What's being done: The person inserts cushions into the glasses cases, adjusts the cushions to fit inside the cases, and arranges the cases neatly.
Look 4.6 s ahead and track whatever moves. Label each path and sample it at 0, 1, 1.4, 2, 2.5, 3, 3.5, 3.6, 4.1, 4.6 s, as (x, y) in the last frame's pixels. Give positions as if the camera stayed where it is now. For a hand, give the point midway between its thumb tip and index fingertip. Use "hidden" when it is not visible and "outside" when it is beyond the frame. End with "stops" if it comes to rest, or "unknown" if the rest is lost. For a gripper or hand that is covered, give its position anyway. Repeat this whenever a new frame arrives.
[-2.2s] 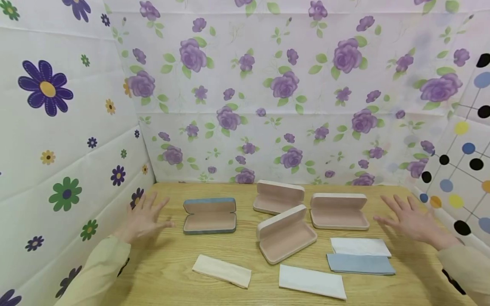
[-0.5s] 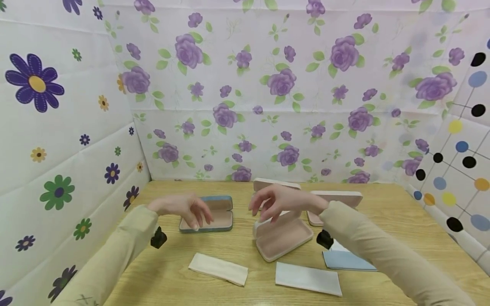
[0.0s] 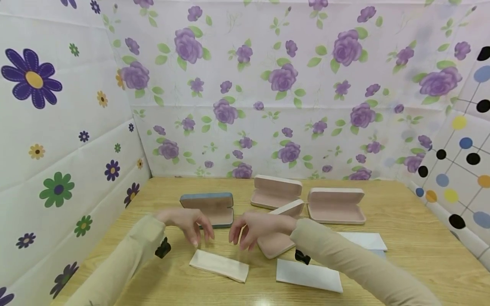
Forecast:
cream folded cloth: (220, 266) (219, 266) (220, 265) (207, 240) (200, 219) (198, 214) (203, 212) (204, 213) stops
left hand: (204, 238) (205, 251) (203, 250) (190, 227) (182, 212) (179, 207) (183, 208) (185, 209) (188, 211) (188, 212)
right hand: (233, 242) (237, 261) (238, 262) (228, 237) (222, 212) (219, 205) (223, 207) stops

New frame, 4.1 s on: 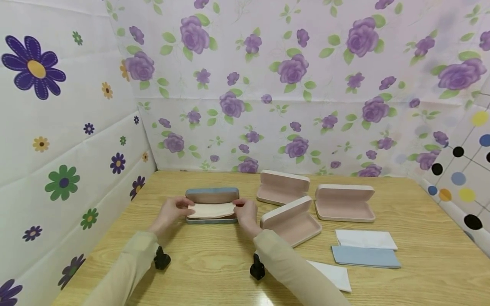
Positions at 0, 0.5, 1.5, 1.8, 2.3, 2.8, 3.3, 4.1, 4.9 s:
left hand: (193, 206) (194, 207) (187, 189) (190, 189) (194, 189) (193, 190) (193, 189) (193, 191) (194, 195)
right hand: (231, 204) (232, 205) (234, 191) (232, 188) (230, 188) (229, 188) (228, 189) (229, 188) (228, 192)

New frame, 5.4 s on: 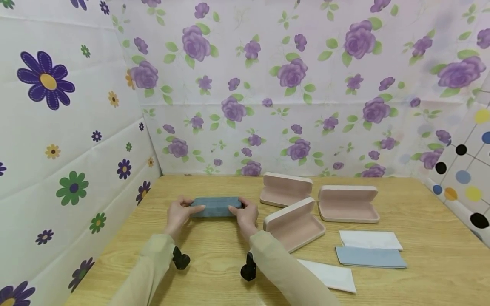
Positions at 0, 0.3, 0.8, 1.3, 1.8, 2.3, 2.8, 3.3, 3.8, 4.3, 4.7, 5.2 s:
blue glasses case: (216, 207) (215, 207) (212, 205) (210, 200) (210, 198) (210, 198) (214, 200) stops
left hand: (198, 202) (197, 204) (196, 203) (194, 198) (193, 196) (186, 194) (186, 169) (211, 153) (263, 182) (292, 228) (300, 254) (298, 258)
right hand: (231, 199) (231, 201) (229, 201) (227, 198) (226, 195) (224, 191) (222, 163) (269, 139) (302, 150) (325, 215) (331, 252) (334, 261)

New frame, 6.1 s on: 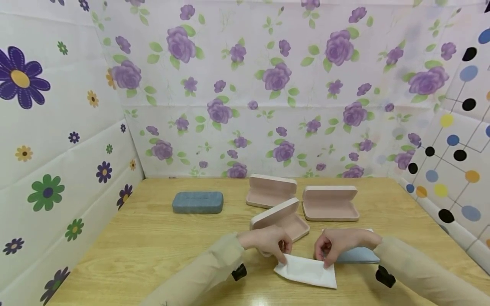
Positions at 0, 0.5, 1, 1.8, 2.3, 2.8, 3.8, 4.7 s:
white folded cloth: (305, 271) (299, 245) (298, 236) (285, 232) (285, 233) stops
left hand: (282, 255) (278, 238) (275, 235) (264, 239) (263, 241) (264, 241) (247, 227) (256, 225)
right hand: (318, 259) (311, 235) (308, 218) (296, 215) (294, 217) (292, 217) (299, 212) (295, 201)

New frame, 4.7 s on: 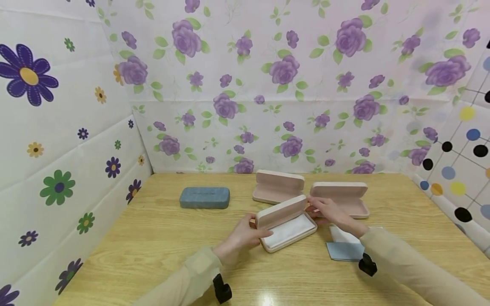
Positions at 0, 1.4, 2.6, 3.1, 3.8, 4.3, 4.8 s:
left hand: (262, 222) (257, 204) (257, 209) (259, 211) (258, 215) stops
right hand: (303, 198) (296, 200) (298, 200) (298, 206) (299, 208) stops

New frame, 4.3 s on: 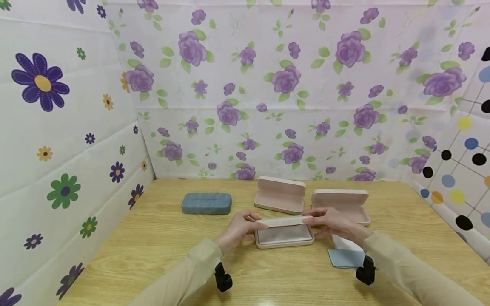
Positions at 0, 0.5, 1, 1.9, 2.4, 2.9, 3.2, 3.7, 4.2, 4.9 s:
white glasses case with pink lining: (284, 231) (284, 232) (284, 232) (271, 231) (249, 228) (219, 227) (205, 226) (200, 227) stops
left hand: (260, 221) (261, 222) (260, 229) (246, 229) (225, 226) (196, 225) (182, 224) (177, 223) (177, 224) (195, 196)
right hand: (301, 215) (301, 217) (302, 226) (288, 227) (267, 224) (236, 224) (222, 225) (217, 225) (217, 225) (259, 197)

